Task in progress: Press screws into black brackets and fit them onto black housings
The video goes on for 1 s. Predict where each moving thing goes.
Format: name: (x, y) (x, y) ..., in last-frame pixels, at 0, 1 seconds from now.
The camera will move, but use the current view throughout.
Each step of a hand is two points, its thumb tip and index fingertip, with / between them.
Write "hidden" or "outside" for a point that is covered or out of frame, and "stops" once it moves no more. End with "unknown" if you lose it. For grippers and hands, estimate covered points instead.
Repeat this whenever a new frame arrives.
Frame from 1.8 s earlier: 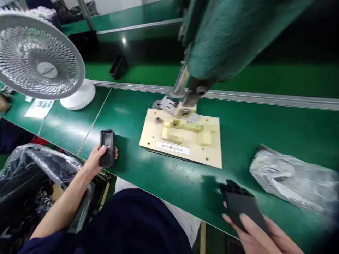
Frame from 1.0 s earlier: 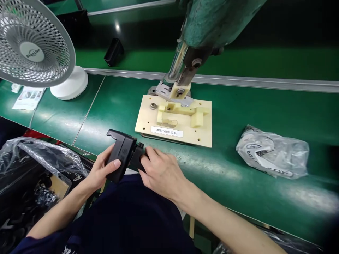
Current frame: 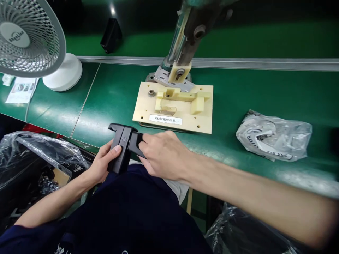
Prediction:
left hand: (123, 144)/(124, 143) (121, 152)/(128, 147)

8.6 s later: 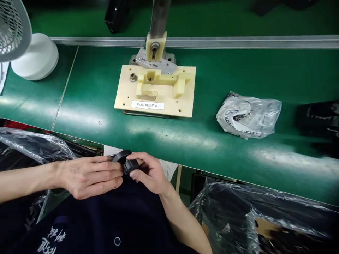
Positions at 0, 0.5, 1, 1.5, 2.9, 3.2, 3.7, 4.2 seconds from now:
black ribbed bracket: (121, 156) (173, 131) (153, 88) (162, 87) stops
black knob with metal stud: (131, 167) (172, 123) (150, 90) stops
small metal screw: hidden hidden hidden hidden hidden (271, 124) (167, 125) (165, 134)
left hand: (109, 183)/(119, 182) (133, 193)/(136, 199) (121, 161)/(132, 160) (111, 87)/(117, 82) unknown
right hand: (129, 171)/(127, 155) (178, 126)/(166, 117) (144, 98)/(148, 73) (189, 123)/(185, 115) (280, 119)/(266, 111) (278, 121)/(282, 109) (169, 135)/(161, 132) (168, 134)/(164, 135)

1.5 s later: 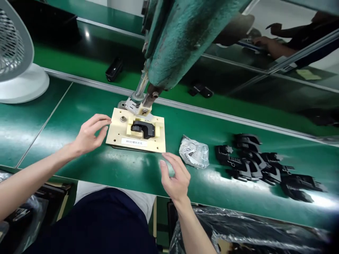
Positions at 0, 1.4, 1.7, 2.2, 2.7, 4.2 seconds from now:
small metal screw: hidden hidden (203, 162) (153, 165) (151, 172) (142, 117)
right hand: (164, 161)/(162, 155) (206, 159)/(199, 153) (206, 161)/(206, 153) (154, 173)/(149, 172) (153, 172)/(150, 173) (143, 116)/(139, 120)

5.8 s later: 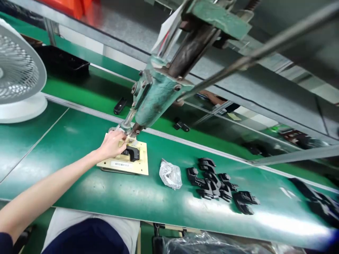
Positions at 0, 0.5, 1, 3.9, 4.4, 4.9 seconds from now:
black rectangular housing: (120, 106) (120, 106) (120, 106) (119, 108) (77, 176) (111, 182)
left hand: (124, 141)/(125, 140) (114, 149)/(116, 140) (82, 186)/(87, 177) (131, 110)/(129, 107) unknown

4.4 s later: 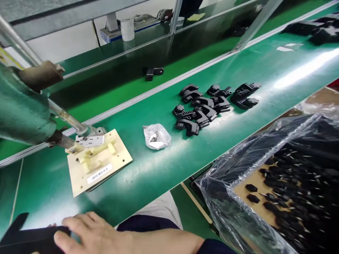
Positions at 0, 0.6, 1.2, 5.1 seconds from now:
black rectangular housing: (34, 238) (99, 199) (105, 203) (68, 211)
right hand: outside/(58, 230) (104, 206)/(91, 190) (112, 207)/(104, 187) outside

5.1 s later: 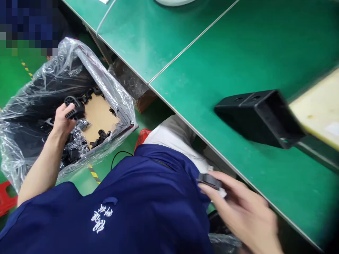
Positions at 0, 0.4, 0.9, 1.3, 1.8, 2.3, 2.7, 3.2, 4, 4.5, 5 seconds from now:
black rectangular housing: (260, 119) (260, 119) (260, 119) (260, 119) (260, 119) (260, 119) (260, 119) (260, 119) (269, 134) outside outside
black ribbed bracket: (75, 108) (223, 200) (255, 213) outside outside outside outside outside stops
black knob with metal stud: (210, 181) outside (269, 233) outside outside outside outside outside stops
left hand: (75, 101)/(77, 105) (251, 212)/(240, 201) (246, 220)/(285, 208) unknown
right hand: (201, 182)/(204, 172) outside outside/(301, 226) unknown

